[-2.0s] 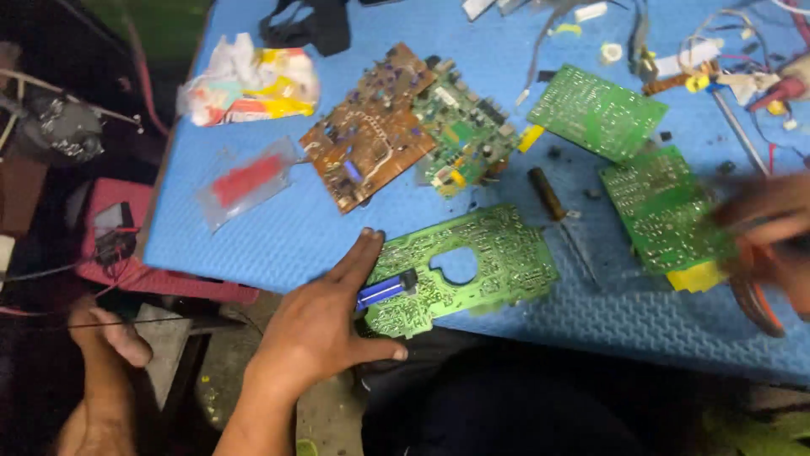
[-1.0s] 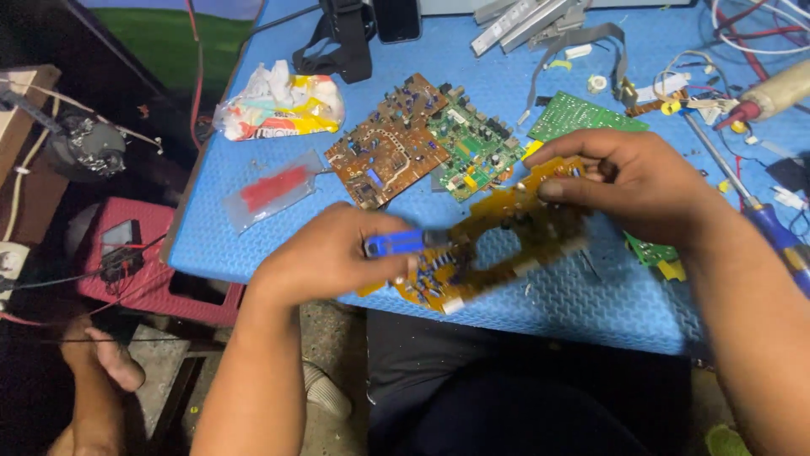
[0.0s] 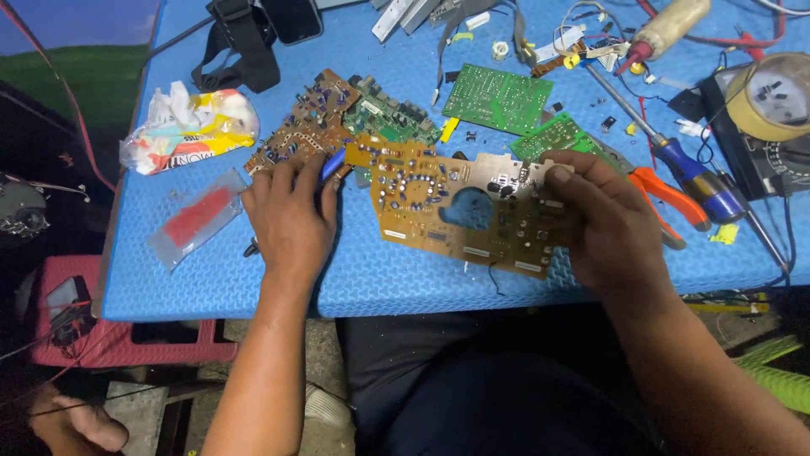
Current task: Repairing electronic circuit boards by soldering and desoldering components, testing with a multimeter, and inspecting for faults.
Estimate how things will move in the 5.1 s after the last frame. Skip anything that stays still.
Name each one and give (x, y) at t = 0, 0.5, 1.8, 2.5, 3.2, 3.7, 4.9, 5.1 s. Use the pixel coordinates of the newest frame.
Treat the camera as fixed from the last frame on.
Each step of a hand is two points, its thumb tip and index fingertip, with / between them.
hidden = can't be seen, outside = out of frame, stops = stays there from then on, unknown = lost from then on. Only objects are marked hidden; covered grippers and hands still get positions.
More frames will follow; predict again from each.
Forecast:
orange and green circuit board with a cutout: (456, 206) (417, 195) (402, 187) (400, 184) (398, 186) (342, 189) (381, 191) (379, 190)
blue and silver desoldering pump: (327, 174) (303, 191) (285, 232) stops
left hand: (333, 179)/(321, 155) (308, 200)/(291, 179) (397, 228)/(409, 199) (400, 228)/(411, 203) (397, 229)/(411, 203) (400, 244)/(373, 204) (417, 215)/(415, 202) (418, 217)/(416, 203)
right hand: (558, 174)/(545, 163) (525, 186)/(512, 172) (434, 232)/(426, 221) (436, 231)/(429, 220) (433, 223)/(425, 215) (423, 222)/(426, 203) (434, 222)/(437, 197) (434, 224)/(435, 198)

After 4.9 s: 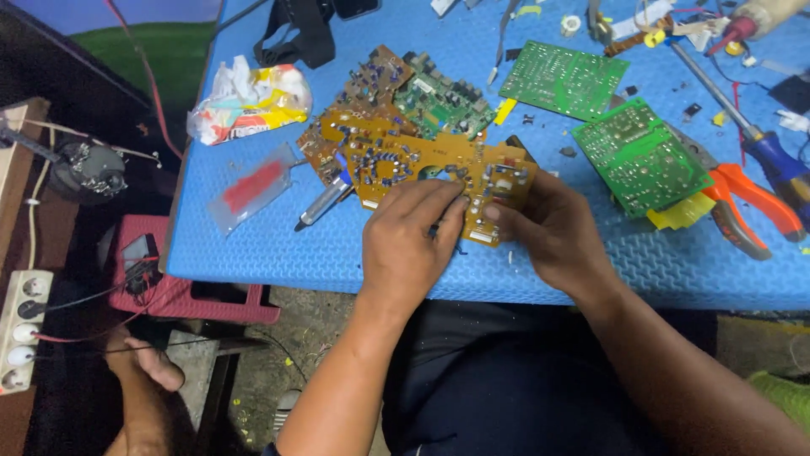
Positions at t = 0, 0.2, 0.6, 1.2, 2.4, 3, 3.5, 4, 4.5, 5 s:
orange and green circuit board with a cutout: (428, 171) (426, 170) (425, 176) (420, 165) (420, 156) stops
left hand: (464, 199)/(462, 185) (464, 200)/(463, 186) (464, 201)/(461, 188) (459, 192)/(461, 180) (459, 176)/(471, 163) (461, 179)/(468, 169) (453, 172)/(464, 162) (463, 172)/(464, 164) (434, 174)/(435, 165) (456, 159)/(470, 157)
right hand: (480, 207)/(485, 181) (480, 209)/(483, 183) (476, 206)/(481, 180) (481, 192)/(484, 165) (477, 173)/(476, 155) stops

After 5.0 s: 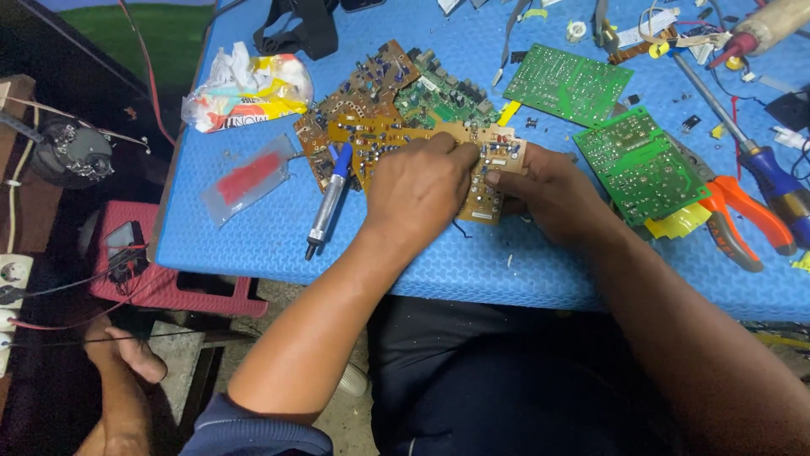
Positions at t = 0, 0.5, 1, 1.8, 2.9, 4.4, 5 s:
orange and green circuit board with a cutout: (424, 149) (428, 153) (416, 157) (402, 158) stops
left hand: (459, 159)/(473, 157) (439, 155)/(443, 145) (439, 194)/(442, 183) (438, 194)/(453, 180) (421, 212)/(428, 165) (395, 189)/(430, 164) (445, 206)/(447, 172)
right hand: (481, 176)/(476, 160) (479, 175)/(480, 156) (495, 171)/(515, 125) (470, 179)/(467, 178) (473, 192)/(472, 184) (458, 212)/(451, 201) (472, 191)/(457, 193)

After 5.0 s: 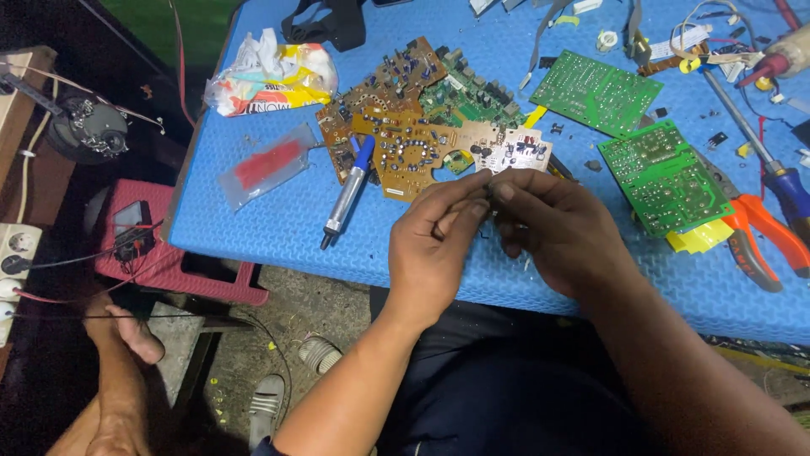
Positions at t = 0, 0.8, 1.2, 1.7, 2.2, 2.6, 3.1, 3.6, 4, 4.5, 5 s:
small black chip with metal pins: (490, 190) (479, 195) (473, 197) (462, 201) (473, 207) (487, 194) (474, 148) (524, 136) (564, 119) (509, 127) (503, 129)
small black chip with metal pins: hidden hidden hidden hidden hidden (475, 200) (439, 154) (479, 128) (518, 120) (469, 127) (468, 128)
left hand: (477, 205)/(483, 171) (474, 203)/(476, 182) (466, 207)/(474, 196) (452, 209)/(463, 200) (466, 216)/(475, 209) (466, 212)/(475, 199) (432, 167)/(448, 148) (465, 147)/(482, 124) (497, 137)/(520, 115) (452, 147)/(470, 126) (452, 150)/(466, 133)
right hand: (502, 192)/(485, 193) (488, 198)/(481, 192) (489, 204)/(480, 180) (485, 208)/(467, 181) (491, 213)/(471, 191) (506, 200)/(487, 181) (492, 159)/(479, 131) (537, 137)/(532, 107) (580, 135)/(577, 110) (534, 144)/(532, 112) (534, 145)/(531, 114)

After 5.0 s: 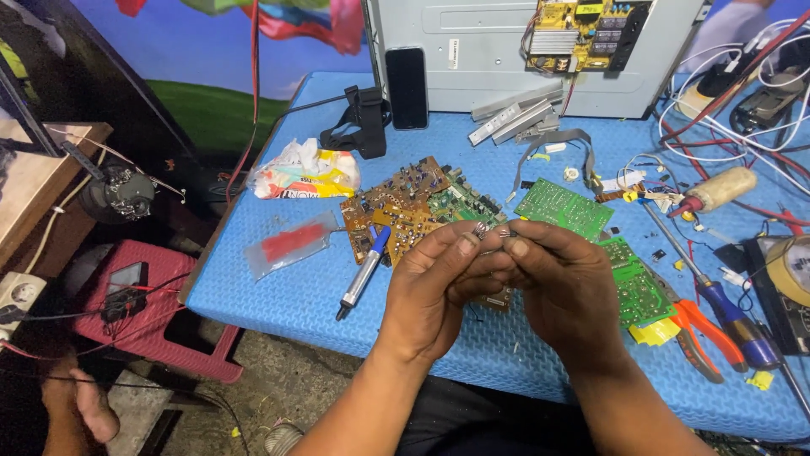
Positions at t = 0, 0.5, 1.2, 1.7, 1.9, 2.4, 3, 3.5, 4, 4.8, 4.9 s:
orange and green circuit board with a cutout: (411, 232) (411, 232) (411, 232) (411, 232) (411, 232) (411, 232) (411, 232) (411, 232) (411, 232) (411, 232) (467, 250)
small black chip with metal pins: (481, 229) (486, 232) (501, 249) hidden hidden hidden hidden hidden hidden hidden hidden
left hand: (469, 244)/(479, 233) (476, 243)/(484, 231) (502, 256)/(504, 241) (508, 284)/(519, 276) (526, 299)/(538, 287) (466, 291)/(465, 278) (468, 299)/(469, 289) (472, 301)/(473, 292) (474, 302)/(476, 293) (467, 291)/(473, 286) (467, 290)/(473, 287)
right hand: (526, 245)/(523, 223) (527, 251)/(524, 228) (520, 259)/(514, 238) (534, 276)/(527, 270) (567, 287)/(560, 284) outside outside outside outside (540, 280)/(551, 230) (521, 272)/(537, 232)

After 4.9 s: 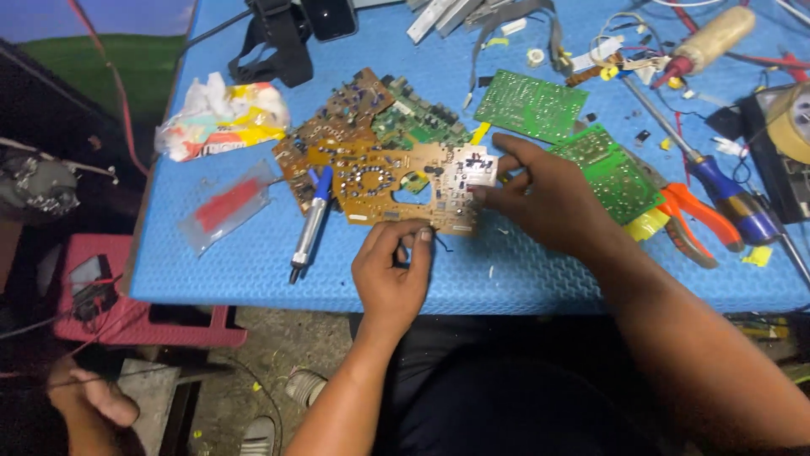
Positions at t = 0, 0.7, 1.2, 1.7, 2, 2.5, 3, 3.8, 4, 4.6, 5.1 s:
orange and green circuit board with a cutout: (400, 185) (393, 128) (392, 135) (395, 146) (409, 156) (415, 159) (416, 160) (364, 171) (369, 166) (401, 158) (353, 173)
left hand: (421, 228)/(427, 223) (435, 222)/(419, 181) (437, 230)/(438, 197) (462, 261)/(454, 223) (488, 275)/(474, 243) (503, 286)/(482, 248) (504, 292)/(478, 264) (460, 279)/(418, 219) (462, 281)/(420, 224) (497, 301)/(452, 248) (449, 274)/(402, 218)
right hand: (483, 193)/(497, 140) (496, 184)/(502, 139) (501, 204)/(501, 161) (499, 202)/(506, 142) (495, 194)/(491, 173) (495, 192)/(495, 175) (487, 196)/(495, 174) (468, 195)/(448, 173) (470, 197)/(451, 180) (462, 187)/(467, 188) (469, 198)/(447, 170)

